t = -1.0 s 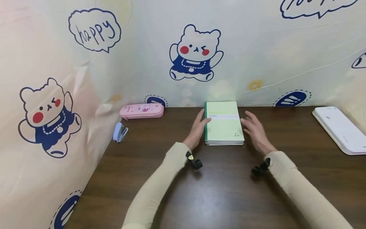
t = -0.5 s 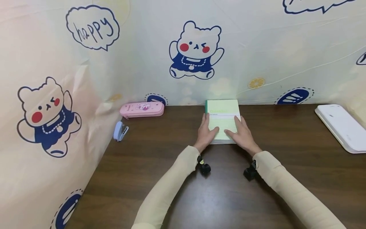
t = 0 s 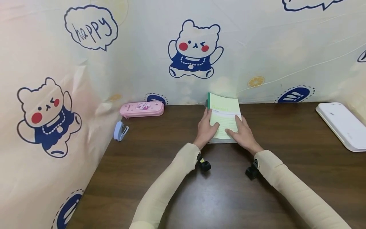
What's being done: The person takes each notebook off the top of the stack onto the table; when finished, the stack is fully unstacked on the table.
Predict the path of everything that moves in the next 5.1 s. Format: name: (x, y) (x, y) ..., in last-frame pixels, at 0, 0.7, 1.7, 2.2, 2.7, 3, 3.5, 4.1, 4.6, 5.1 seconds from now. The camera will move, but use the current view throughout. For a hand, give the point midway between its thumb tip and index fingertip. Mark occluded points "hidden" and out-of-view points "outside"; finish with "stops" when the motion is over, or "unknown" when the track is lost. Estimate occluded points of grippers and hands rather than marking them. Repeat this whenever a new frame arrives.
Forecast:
green Gambit notebook: (224, 116) (206, 111) (186, 123) stops
beige Gambit notebook: hidden (224, 119) (224, 119) (224, 119) (224, 119) (225, 119) (231, 118) (245, 105) (266, 115) (262, 124)
left hand: (209, 115) (193, 115) (174, 127) (205, 116) unknown

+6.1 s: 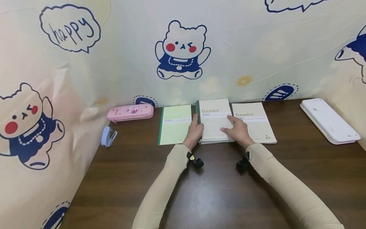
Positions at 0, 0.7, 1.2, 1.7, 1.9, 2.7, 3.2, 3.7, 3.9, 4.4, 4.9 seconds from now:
beige Gambit notebook: (216, 119) (217, 118) (280, 98) (294, 117) (291, 119) (290, 122) stops
green Gambit notebook: hidden hidden (215, 120) (215, 120) (215, 120) (215, 120) (215, 120) (214, 119) (214, 119) (212, 117) (166, 147)
left hand: (193, 118) (195, 118) (195, 117) (195, 118) (195, 118) (194, 118) (194, 118) (196, 114) (198, 115) (196, 112) (148, 145)
right hand: (221, 121) (223, 120) (286, 104) (304, 119) (300, 123) (230, 120) (218, 124) stops

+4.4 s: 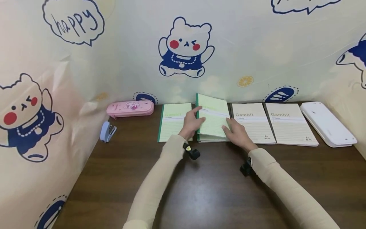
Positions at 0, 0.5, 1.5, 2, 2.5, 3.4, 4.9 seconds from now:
green Gambit notebook: (213, 116) (166, 144) (174, 172) (177, 176) stops
green Gambit notebook: hidden (213, 120) (213, 120) (213, 120) (213, 120) (216, 119) (223, 172)
left hand: (198, 111) (148, 143) (156, 174) (168, 137) (198, 118) (197, 118) (194, 120)
right hand: (220, 122) (218, 124) (219, 124) (219, 124) (219, 124) (223, 122) (231, 173)

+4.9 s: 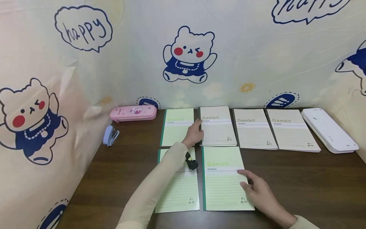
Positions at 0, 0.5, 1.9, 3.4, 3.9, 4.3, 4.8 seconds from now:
beige Gambit notebook: (218, 125) (218, 125) (217, 125) (273, 179) (271, 182) (267, 186) (267, 186)
right hand: (234, 177) (230, 167) (220, 128) (281, 186) (278, 189) (250, 161) (215, 129)

